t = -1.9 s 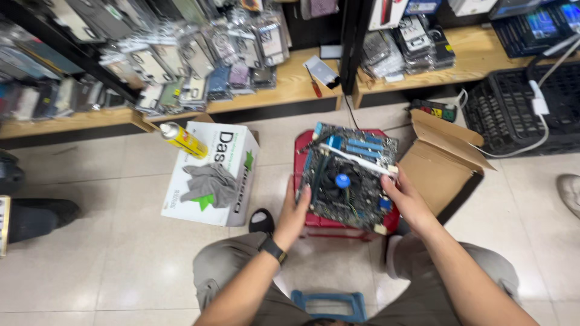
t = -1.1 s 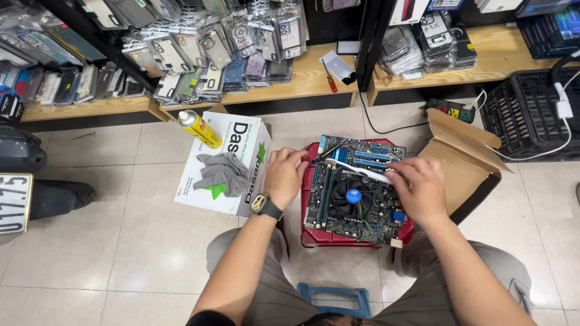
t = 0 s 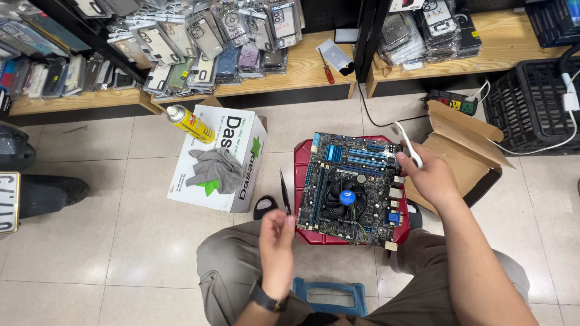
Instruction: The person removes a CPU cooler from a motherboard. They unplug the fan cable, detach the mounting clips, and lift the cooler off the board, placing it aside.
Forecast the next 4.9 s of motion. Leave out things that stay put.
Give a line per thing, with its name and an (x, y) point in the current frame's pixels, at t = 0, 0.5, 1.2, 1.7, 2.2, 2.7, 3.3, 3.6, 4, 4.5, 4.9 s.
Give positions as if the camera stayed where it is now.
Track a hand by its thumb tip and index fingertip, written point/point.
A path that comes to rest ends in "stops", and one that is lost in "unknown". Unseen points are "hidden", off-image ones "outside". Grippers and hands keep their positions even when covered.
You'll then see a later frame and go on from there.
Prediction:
white toothbrush: (409, 145) (422, 174) (427, 210) (421, 209) (434, 204) (441, 243) (405, 177) (387, 179) (413, 178) (420, 194) (396, 190)
black tweezers: (285, 192) (285, 204) (295, 159) (285, 144) (285, 159) (411, 215) (385, 173) hidden hidden hidden hidden
left hand: (290, 219)/(287, 219) (294, 222)/(291, 219) (293, 178)/(290, 174) (285, 165)/(281, 161) (288, 176)/(283, 173) (381, 234)/(372, 228) (297, 161)/(294, 173) (302, 165)/(298, 176) (297, 164)/(294, 174) stops
right hand: (401, 155)/(399, 143) (414, 174)/(415, 179) (404, 215)/(408, 211) (396, 213)/(406, 211) (414, 195)/(416, 209) (400, 218)/(394, 217) (391, 188)/(394, 179) (383, 188)/(387, 178) (394, 183)/(401, 183) (399, 179)/(411, 176) (391, 183)/(399, 173)

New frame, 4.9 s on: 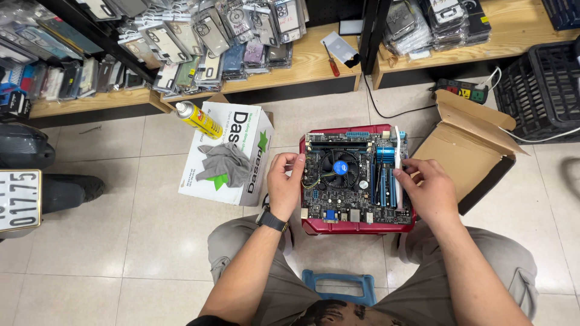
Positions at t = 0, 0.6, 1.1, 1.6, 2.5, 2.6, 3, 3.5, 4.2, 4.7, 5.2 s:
white toothbrush: (398, 168) (398, 170) (396, 200) stops
left hand: (303, 155)/(300, 161) (298, 158)/(300, 166) (334, 200)/(317, 175) (342, 198)/(319, 162) stops
right hand: (398, 173)/(406, 162) (396, 172)/(402, 162) (357, 193)/(363, 186) (356, 190)/(363, 186) (364, 159)/(357, 152) stops

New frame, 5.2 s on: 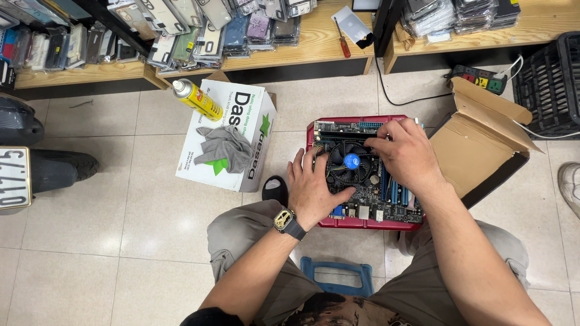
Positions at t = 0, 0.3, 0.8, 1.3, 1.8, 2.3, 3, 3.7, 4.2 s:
right hand: (376, 148)/(372, 144) (376, 153)/(372, 145) (376, 152)/(374, 146) (376, 148)/(374, 147) (372, 148)/(372, 142) (371, 152)/(369, 146) (368, 154)/(368, 146) (370, 156)/(373, 152) (366, 162)/(371, 151)

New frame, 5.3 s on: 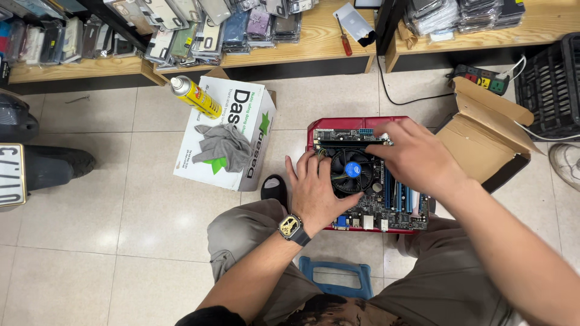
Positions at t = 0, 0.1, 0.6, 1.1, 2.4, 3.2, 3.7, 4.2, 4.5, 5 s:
left hand: (360, 194)/(329, 162) (358, 195)/(329, 162) (362, 195)/(330, 161) (359, 197)/(330, 164) (336, 195)/(322, 183) (367, 194)/(370, 184) (377, 182)/(375, 178) (373, 185)/(374, 182) (371, 188)/(373, 180) (318, 143)/(315, 141)
right hand: (389, 154)/(373, 150) (384, 154)/(369, 152) (373, 155)/(370, 152) (381, 159)/(368, 151) (371, 194)/(376, 189) (378, 199)/(379, 182) (376, 198)/(382, 183) (377, 198)/(381, 182) (376, 197)/(381, 182) (393, 153)/(389, 142)

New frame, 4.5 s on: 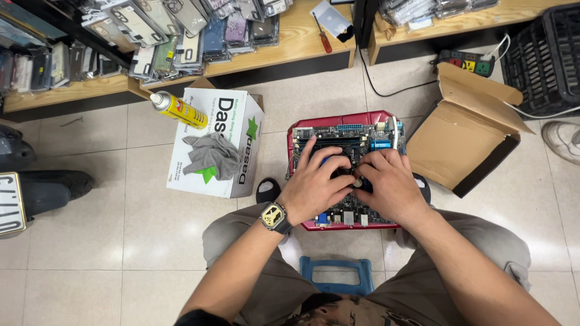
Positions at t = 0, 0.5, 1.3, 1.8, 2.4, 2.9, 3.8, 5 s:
left hand: (349, 187)/(350, 179) (293, 146)/(290, 145) (309, 150)/(307, 152) (307, 159)/(307, 152) (308, 150)/(309, 149) (309, 154)/(304, 149) (313, 143)/(307, 148) (308, 159)/(310, 152)
right hand: (359, 194)/(362, 178) (369, 150)/(364, 139) (357, 152)/(344, 146) (354, 151)/(346, 146) (353, 149)/(346, 146) (355, 150)/(346, 146) (355, 151)/(345, 146) (356, 158)/(344, 142)

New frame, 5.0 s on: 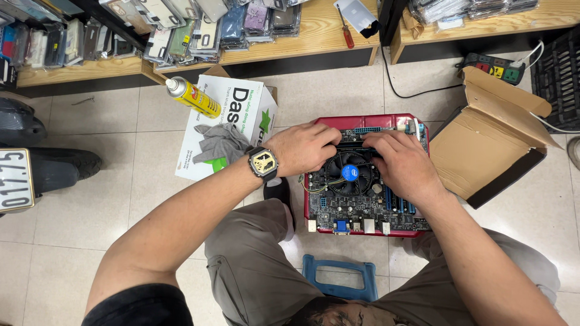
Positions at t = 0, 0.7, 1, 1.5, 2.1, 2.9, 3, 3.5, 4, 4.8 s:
left hand: (327, 158)/(329, 150) (324, 154)/(328, 151) (323, 157)/(327, 153) (326, 160)/(331, 151) (315, 176)/(319, 159) (319, 198)/(313, 148) (320, 198)/(314, 149) (323, 194)/(315, 146) (323, 196)/(314, 146) (377, 233)/(384, 219)
right hand: (376, 160)/(366, 142) (375, 160)/(366, 143) (373, 156)/(365, 147) (373, 154)/(365, 151) (356, 163)/(354, 158) (326, 172)/(331, 167) (329, 169)/(335, 168) (336, 157)/(336, 153) (376, 163)/(366, 157) (364, 160)/(367, 158)

